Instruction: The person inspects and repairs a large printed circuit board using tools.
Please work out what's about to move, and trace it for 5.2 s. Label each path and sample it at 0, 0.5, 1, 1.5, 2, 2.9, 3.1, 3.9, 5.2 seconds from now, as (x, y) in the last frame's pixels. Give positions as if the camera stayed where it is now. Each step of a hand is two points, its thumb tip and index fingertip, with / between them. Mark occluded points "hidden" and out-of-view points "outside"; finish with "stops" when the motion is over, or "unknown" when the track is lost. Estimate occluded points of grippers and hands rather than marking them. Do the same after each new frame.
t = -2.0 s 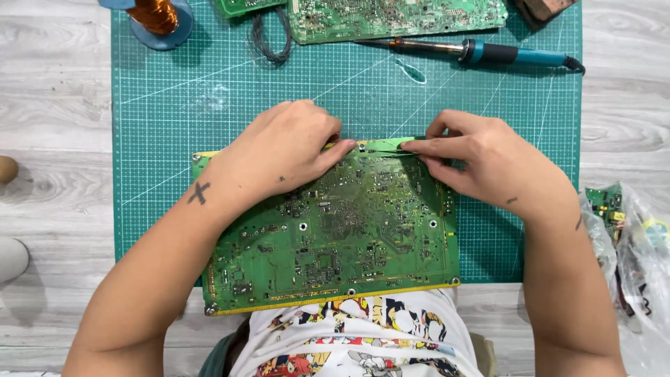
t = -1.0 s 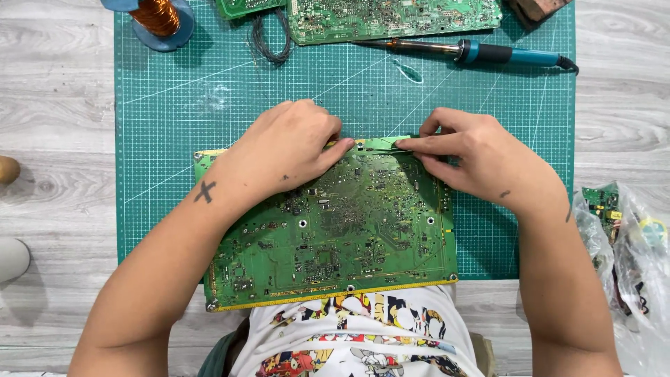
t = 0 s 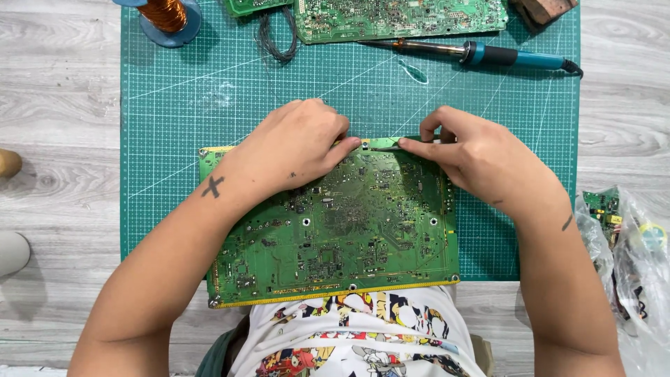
metal tweezers: (403, 150) (403, 151) (402, 151) (403, 152) (400, 151) (394, 154) (389, 156) (400, 154) (394, 156)
right hand: (427, 159)/(396, 145) (425, 165)/(395, 145) (426, 163)/(394, 145) (420, 162)/(396, 146) (421, 163)/(392, 146) (407, 166)/(393, 152) (413, 165)/(393, 148) (412, 164)/(395, 146) (410, 170)/(389, 153)

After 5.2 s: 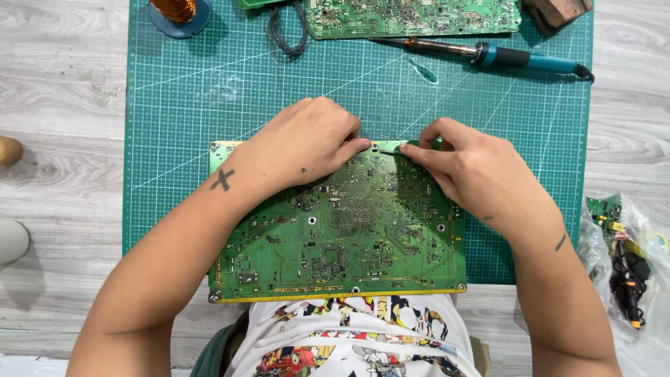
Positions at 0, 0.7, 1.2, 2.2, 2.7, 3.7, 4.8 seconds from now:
metal tweezers: (405, 154) (419, 157) (427, 152) (408, 153) (413, 153) (411, 157) (407, 155)
right hand: (421, 169)/(400, 151) (431, 174)/(403, 151) (423, 165)/(401, 147) (426, 164)/(402, 148) (425, 160)/(405, 143) (418, 165)/(407, 152) (418, 154)/(411, 148)

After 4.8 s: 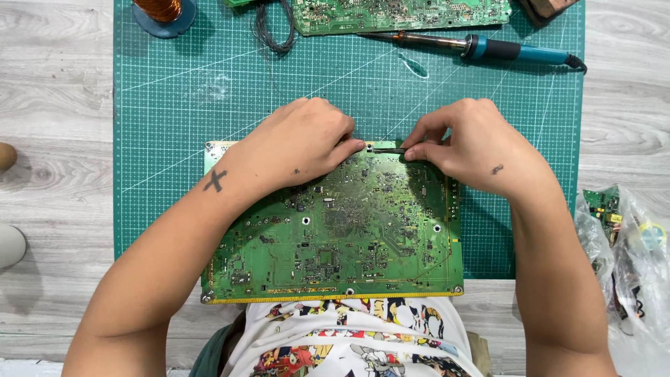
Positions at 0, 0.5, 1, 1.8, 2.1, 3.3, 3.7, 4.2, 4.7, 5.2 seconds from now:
metal tweezers: (402, 151) (402, 149) (406, 155) (413, 165) (412, 166) (409, 176) (411, 175) (426, 151) (423, 130) (428, 125)
thin copper wire strand: hidden hidden hidden (279, 86) (280, 87) hidden hidden hidden (267, 91) (263, 89)
left hand: (361, 146)/(331, 146) (364, 144)/(332, 146) (366, 140)/(343, 130) (351, 150)/(338, 153) (352, 147)/(340, 152) (355, 139)/(330, 140) (353, 144)/(331, 145) stops
right hand: (412, 150)/(406, 144) (409, 152)/(404, 145) (427, 148)/(421, 123) (423, 163)/(393, 147) (426, 165)/(393, 148) (419, 173)/(384, 147) (418, 172)/(385, 149) (416, 160)/(401, 136) (429, 137)/(419, 122) (430, 133)/(424, 115)

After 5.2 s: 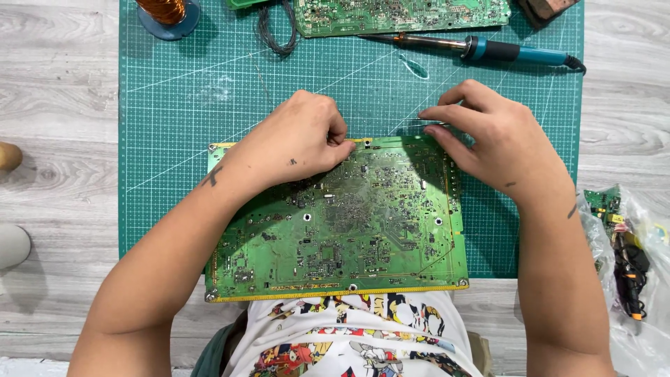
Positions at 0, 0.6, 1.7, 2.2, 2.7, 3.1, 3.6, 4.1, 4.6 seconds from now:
metal tweezers: (427, 125) (424, 126) (415, 133) (412, 136) (408, 141) (405, 141) (409, 137) (420, 127) (401, 144)
right hand: (430, 133)/(424, 115) (425, 138)/(418, 119) (415, 143)/(406, 126) (411, 145)/(401, 129) (415, 145)/(399, 133) (409, 146)/(397, 133) (411, 144)/(400, 131) (423, 136)/(413, 120) (407, 149)/(396, 135)

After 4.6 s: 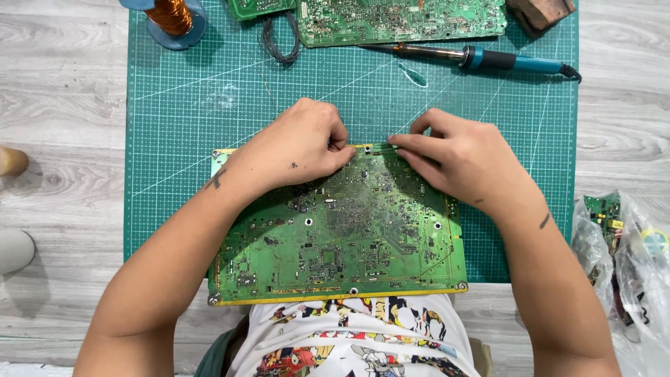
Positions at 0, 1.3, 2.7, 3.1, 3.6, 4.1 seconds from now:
metal tweezers: (400, 150) hidden (427, 155) (429, 158) (424, 156) (421, 153)
right hand: (406, 155)/(395, 141) (418, 150)/(407, 135) (394, 165)/(395, 155) (393, 165)/(394, 156) (390, 165)/(392, 156) (389, 162)/(389, 154)

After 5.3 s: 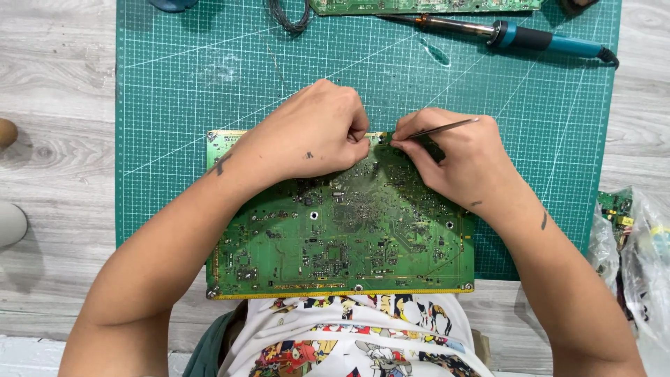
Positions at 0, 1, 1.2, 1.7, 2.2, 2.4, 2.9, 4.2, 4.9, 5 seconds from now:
metal tweezers: (432, 130) (450, 128) (448, 132) (429, 171) (412, 207) (419, 207) (434, 191) (413, 202) (441, 200) (438, 201)
right hand: (401, 144)/(402, 136) (405, 144)/(410, 136) (405, 143)/(407, 136) (401, 169)/(400, 159) (409, 182)/(394, 161) (414, 181)/(397, 159) (406, 165)/(403, 157) (398, 178)/(396, 172) (408, 175)/(404, 158) (410, 172)/(406, 158)

